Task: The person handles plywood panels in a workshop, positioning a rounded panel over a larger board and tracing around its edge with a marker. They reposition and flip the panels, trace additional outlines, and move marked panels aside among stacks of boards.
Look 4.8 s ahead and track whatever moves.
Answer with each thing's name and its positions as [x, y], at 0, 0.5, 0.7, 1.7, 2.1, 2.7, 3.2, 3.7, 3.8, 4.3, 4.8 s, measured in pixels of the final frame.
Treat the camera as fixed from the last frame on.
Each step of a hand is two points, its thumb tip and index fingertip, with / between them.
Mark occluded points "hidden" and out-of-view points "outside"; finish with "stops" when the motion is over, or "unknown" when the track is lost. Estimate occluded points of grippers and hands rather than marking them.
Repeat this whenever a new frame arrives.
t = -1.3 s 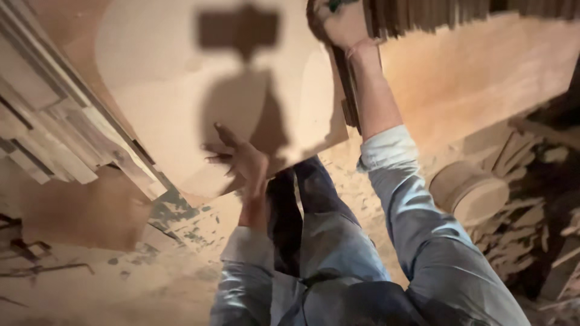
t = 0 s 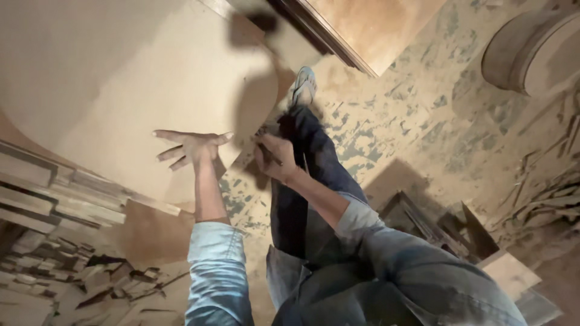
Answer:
rounded pale wooden panel: [163, 91] [157, 103] [167, 111] [355, 45] outside outside stops
dark marker pen: [267, 152] [246, 69] [243, 74] [483, 67] [477, 19] [315, 81] [289, 102] [215, 229] [187, 254] [236, 205] [366, 122]
rectangular reddish plywood sheet: [91, 45] [91, 45] [91, 45] [91, 45] [91, 45] [181, 76] [156, 38] [210, 202] [201, 228] [179, 227] [179, 227]
left hand: [228, 127]/[149, 138] [176, 161]/[137, 192] [169, 176]/[139, 195] [281, 145]/[278, 147] [296, 90]/[284, 91] [205, 149]/[221, 147] [241, 194]/[241, 185] [259, 265]/[271, 258] [239, 290]/[251, 279] [241, 245]/[240, 243] [276, 167]/[272, 162]
right hand: [257, 144]/[254, 136] [224, 67]/[227, 22] [222, 79]/[228, 38] [465, 42]/[457, 54] [451, 5]/outside [294, 73]/[294, 44] [265, 104]/[272, 97] [200, 237]/[208, 228] [172, 266]/[180, 254] [232, 216]/[227, 205] [342, 111]/[348, 117]

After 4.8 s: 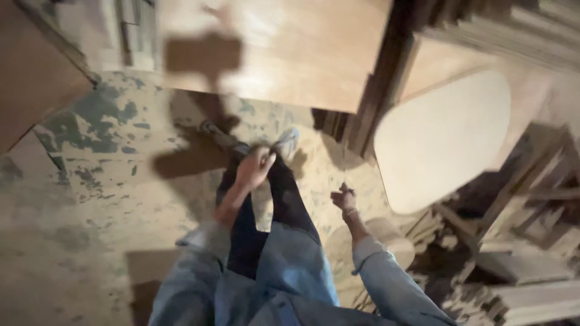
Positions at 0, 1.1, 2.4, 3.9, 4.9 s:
rounded pale wooden panel: [441, 140] [346, 135] [283, 27] [282, 36] [267, 64]
dark marker pen: [345, 191] [377, 198] [355, 102] [349, 92] [343, 101]
left hand: [279, 153]/[272, 147] [255, 151]/[255, 145] [234, 106]/[215, 53] [238, 103]/[217, 56] [223, 103]/[207, 57]
right hand: [342, 171]/[335, 178] [379, 181]/[381, 182] [320, 117]/[356, 76] [314, 110]/[359, 65] [306, 111]/[351, 83]

